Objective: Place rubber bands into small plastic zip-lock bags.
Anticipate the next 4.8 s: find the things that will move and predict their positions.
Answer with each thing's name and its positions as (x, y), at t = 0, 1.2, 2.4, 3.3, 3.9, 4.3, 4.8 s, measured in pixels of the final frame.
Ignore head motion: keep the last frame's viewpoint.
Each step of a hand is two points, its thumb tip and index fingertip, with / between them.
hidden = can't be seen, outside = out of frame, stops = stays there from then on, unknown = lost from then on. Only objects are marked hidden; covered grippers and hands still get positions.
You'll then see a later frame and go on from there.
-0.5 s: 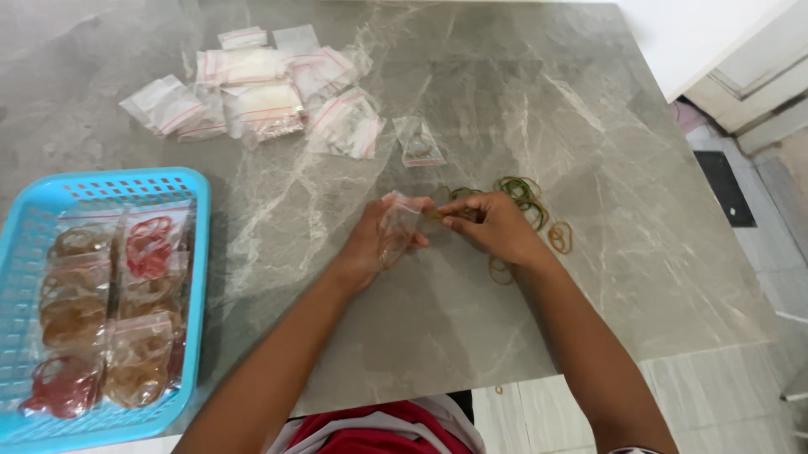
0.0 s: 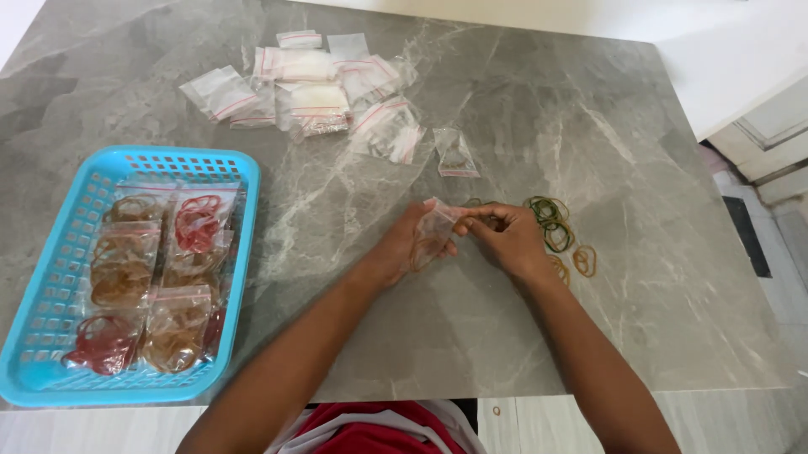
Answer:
small clear zip-lock bag: (433, 231) (420, 223) (434, 234) (450, 238) (453, 242) (451, 232) (462, 216)
tan rubber band: (468, 218) (465, 220) (479, 237) (467, 233) hidden hidden hidden
left hand: (430, 195)/(466, 211) (412, 192)/(452, 208) (431, 203)/(466, 224) (460, 225)/(471, 245) (458, 234)/(465, 257) (441, 199)/(470, 212) (461, 223)/(459, 213)
right hand: (464, 221)/(464, 212) (489, 218)/(478, 204) (484, 242)/(476, 245) (466, 230)/(455, 222) (440, 263)/(431, 266) (464, 238)/(479, 260) (468, 213)/(462, 220)

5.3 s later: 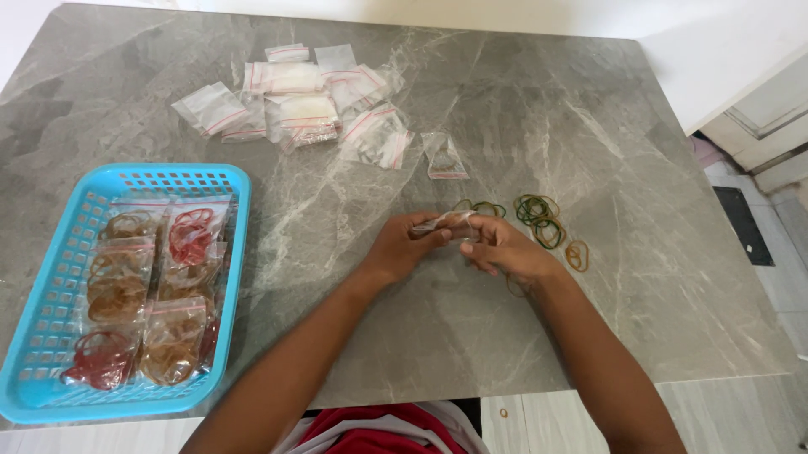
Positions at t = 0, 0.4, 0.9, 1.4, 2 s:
left hand: (454, 232)/(448, 221) (450, 227)/(447, 223) (443, 226)/(443, 227) (442, 220)/(441, 217) (456, 230)/(450, 226)
right hand: (457, 245)/(443, 233) (455, 244)/(440, 217) (464, 236)/(451, 218) (468, 221)/(461, 206) (460, 243)/(445, 221)

